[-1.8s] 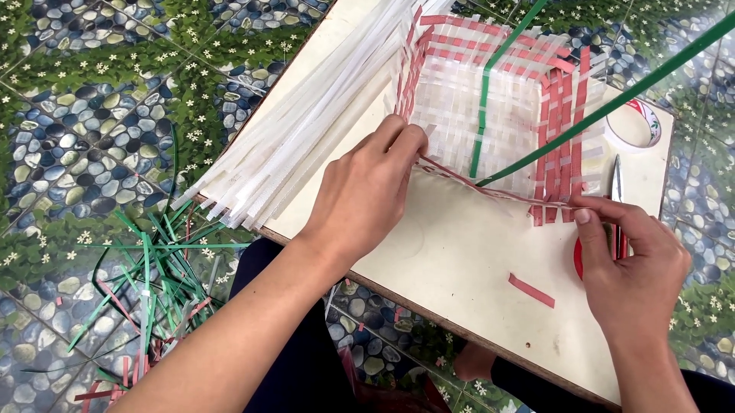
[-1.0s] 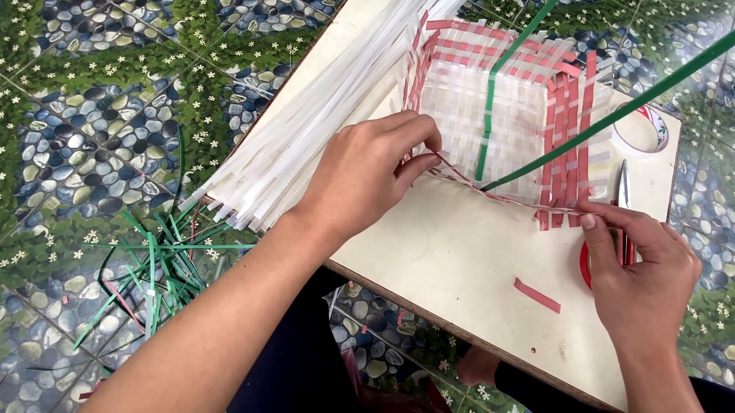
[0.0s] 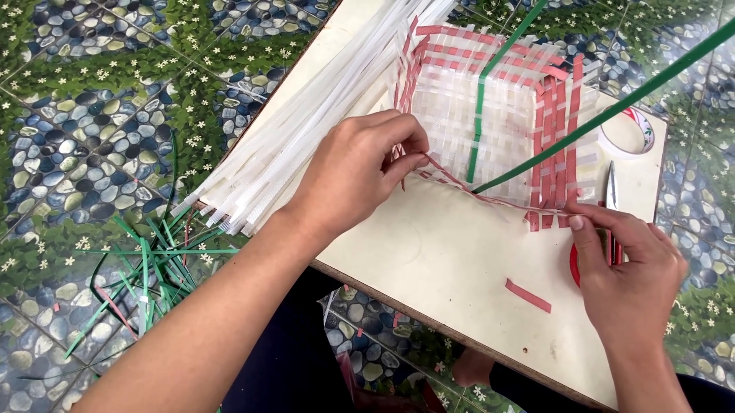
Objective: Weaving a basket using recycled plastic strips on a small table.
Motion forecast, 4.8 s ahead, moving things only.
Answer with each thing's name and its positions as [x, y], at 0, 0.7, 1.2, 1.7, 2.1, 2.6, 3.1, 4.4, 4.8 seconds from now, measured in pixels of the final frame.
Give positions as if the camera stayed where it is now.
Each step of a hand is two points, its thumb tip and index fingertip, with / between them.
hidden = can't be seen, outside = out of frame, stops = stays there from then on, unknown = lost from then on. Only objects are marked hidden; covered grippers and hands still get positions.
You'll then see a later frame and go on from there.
red and white woven basket with green handle strip: [479, 126] [492, 117] [501, 112] [494, 119] [487, 122] [492, 124] [507, 125] [504, 120] [515, 116]
left hand: [423, 159]/[417, 156] [418, 156]/[437, 149] [415, 162]/[426, 152] [399, 160]/[407, 161] [390, 154]/[403, 161] [406, 152]/[401, 154] [424, 154]/[420, 173] [414, 161]/[414, 166] [427, 168]/[435, 146]
right hand: [580, 218]/[572, 209] [579, 220]/[567, 207] [577, 220]/[571, 204] [584, 216]/[570, 208] [570, 212]/[559, 206] [575, 213]/[562, 207] [592, 228]/[590, 220] [584, 231]/[580, 228] [588, 226]/[585, 226]

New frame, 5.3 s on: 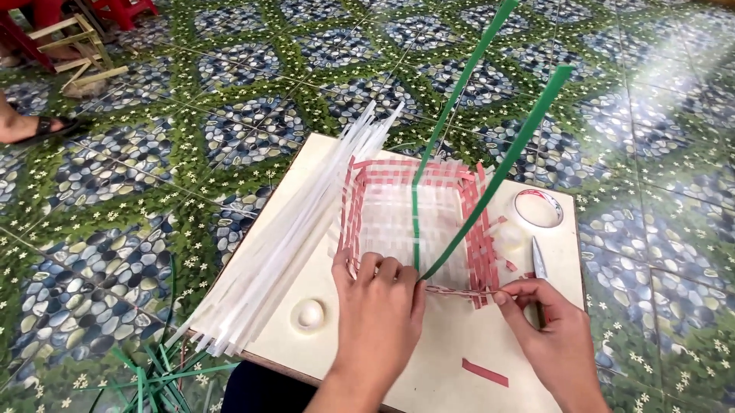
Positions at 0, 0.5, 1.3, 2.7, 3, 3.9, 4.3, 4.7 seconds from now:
left hand: [421, 282]/[408, 289] [411, 342]/[419, 332] [355, 258]/[359, 262] [357, 264]/[354, 264] [358, 263]/[353, 262] [355, 271]/[356, 267] [356, 269]/[359, 269] [337, 286]/[364, 272]
right hand: [500, 297]/[500, 299] [503, 298]/[503, 298] [506, 297]/[505, 295] [504, 296]/[501, 297] [496, 295]/[495, 296] [494, 291]/[486, 288] [500, 297]/[495, 289] [499, 290]/[488, 284]

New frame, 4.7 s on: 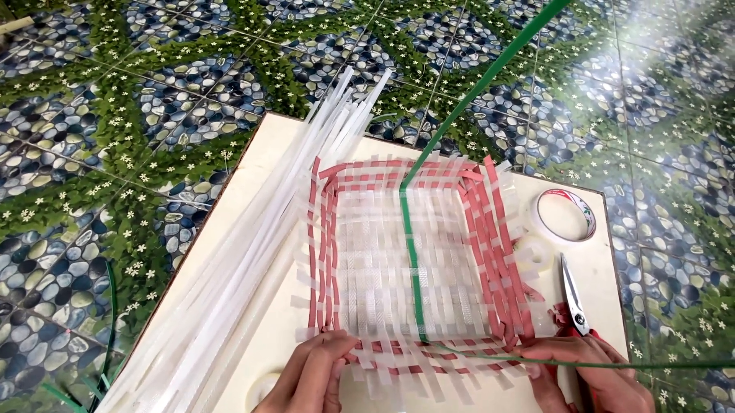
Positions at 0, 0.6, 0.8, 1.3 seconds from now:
left hand: [316, 367]/[355, 346] [343, 357]/[357, 363] [346, 362]/[360, 360] [318, 395]/[365, 354]

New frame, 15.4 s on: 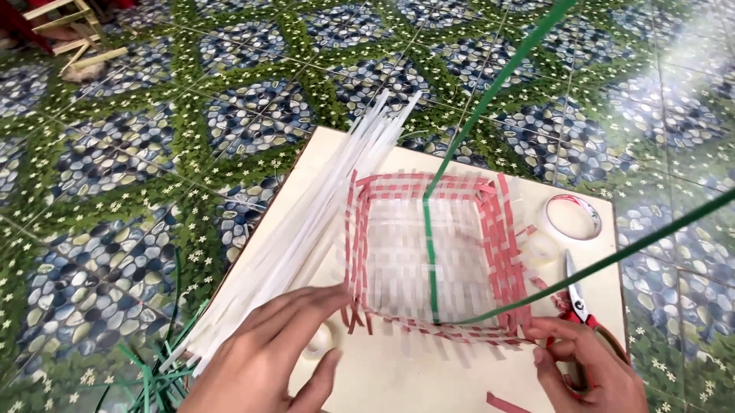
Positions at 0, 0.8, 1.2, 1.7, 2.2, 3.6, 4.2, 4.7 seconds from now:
red and white woven basket with green handle strip: [432, 255] [423, 259] [423, 260] [419, 262] [420, 265] [434, 264] stops
left hand: [330, 351]/[350, 294] [370, 318]/[364, 318] [366, 318]/[366, 317] [355, 320]/[355, 325] [351, 332]/[374, 312] [452, 361]/[487, 360] [458, 355]/[491, 359] [464, 353]/[488, 358]
right hand: [543, 346]/[534, 326] [541, 340]/[534, 329] [540, 344]/[534, 327] [538, 342]/[533, 327] [539, 344]/[534, 328] [529, 358]/[528, 353] [527, 352]/[522, 347] [526, 348]/[525, 357]

